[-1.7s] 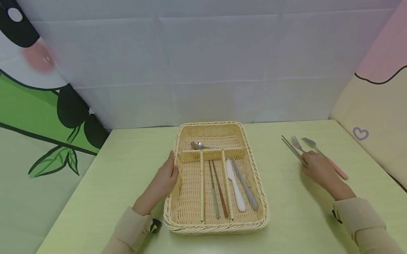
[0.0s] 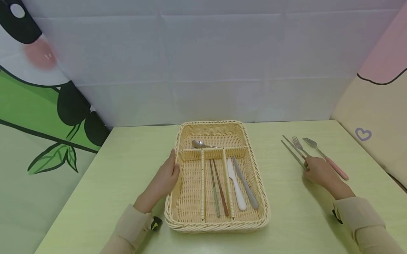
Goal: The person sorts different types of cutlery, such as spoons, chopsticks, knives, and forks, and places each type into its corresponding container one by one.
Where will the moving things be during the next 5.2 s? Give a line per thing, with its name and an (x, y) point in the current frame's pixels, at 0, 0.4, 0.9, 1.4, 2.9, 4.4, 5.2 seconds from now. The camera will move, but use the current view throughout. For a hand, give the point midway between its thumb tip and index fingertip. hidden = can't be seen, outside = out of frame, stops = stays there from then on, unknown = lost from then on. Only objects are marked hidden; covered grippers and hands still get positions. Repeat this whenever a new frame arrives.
green-handled metal chopstick: (299, 160) (297, 157) (289, 155) (279, 153) (240, 166) (230, 166) (218, 181)
right hand: (300, 170) (299, 168) (293, 165) (283, 163) (248, 172) (229, 168) (216, 190)

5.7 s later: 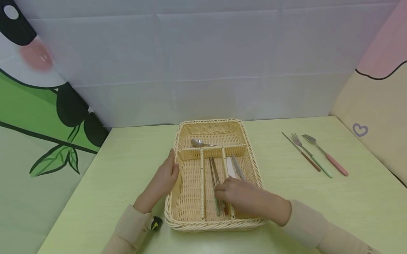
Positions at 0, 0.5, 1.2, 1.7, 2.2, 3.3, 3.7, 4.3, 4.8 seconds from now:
right hand: (217, 198) (218, 194) (225, 180) (239, 166) (261, 158) (298, 157) (300, 159) (301, 163) (302, 166)

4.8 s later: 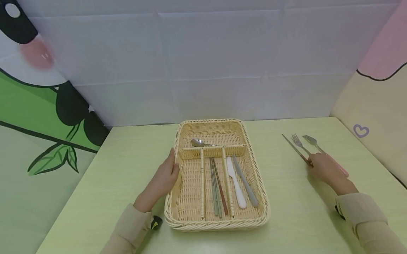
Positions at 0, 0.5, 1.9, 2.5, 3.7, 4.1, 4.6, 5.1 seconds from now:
brown-handled metal chopstick: (301, 155) (301, 156) (282, 148) (269, 150) (241, 167) (241, 168) (236, 167) (230, 166)
right hand: (302, 166) (304, 167) (289, 163) (279, 164) (252, 174) (245, 173) (236, 171) (229, 169)

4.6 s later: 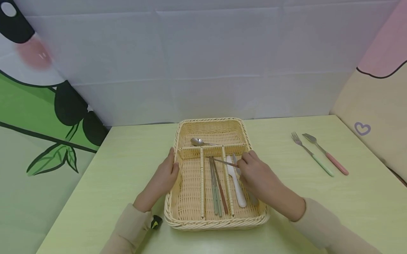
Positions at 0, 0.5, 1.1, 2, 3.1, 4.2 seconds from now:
brown-handled metal chopstick: (236, 166) (230, 165) (218, 178) (211, 186) stops
right hand: (236, 170) (228, 169) (215, 186) (212, 197) (225, 178) (269, 159)

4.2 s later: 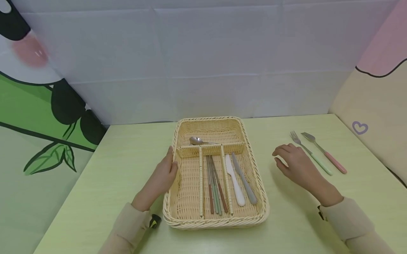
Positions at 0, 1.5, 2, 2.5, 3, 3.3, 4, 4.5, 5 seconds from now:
green-handled fork: (311, 153) (311, 152) (310, 154) (311, 155) (311, 157) (311, 158) (303, 151) (291, 149) (279, 152)
right hand: (268, 158) (309, 158) (312, 161) (314, 167) (314, 169) (314, 170) (306, 165) (297, 164) (284, 165)

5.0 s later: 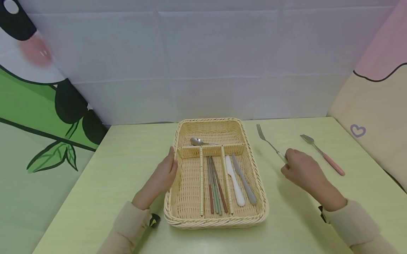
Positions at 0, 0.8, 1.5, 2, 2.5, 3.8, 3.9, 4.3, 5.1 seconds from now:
green-handled fork: (279, 152) (256, 159) (233, 164) (219, 167) (211, 167) (197, 173) (197, 173) (193, 178) (191, 183)
right hand: (283, 166) (265, 173) (244, 176) (229, 176) (217, 173) (193, 181) (193, 185) (190, 192) (190, 199)

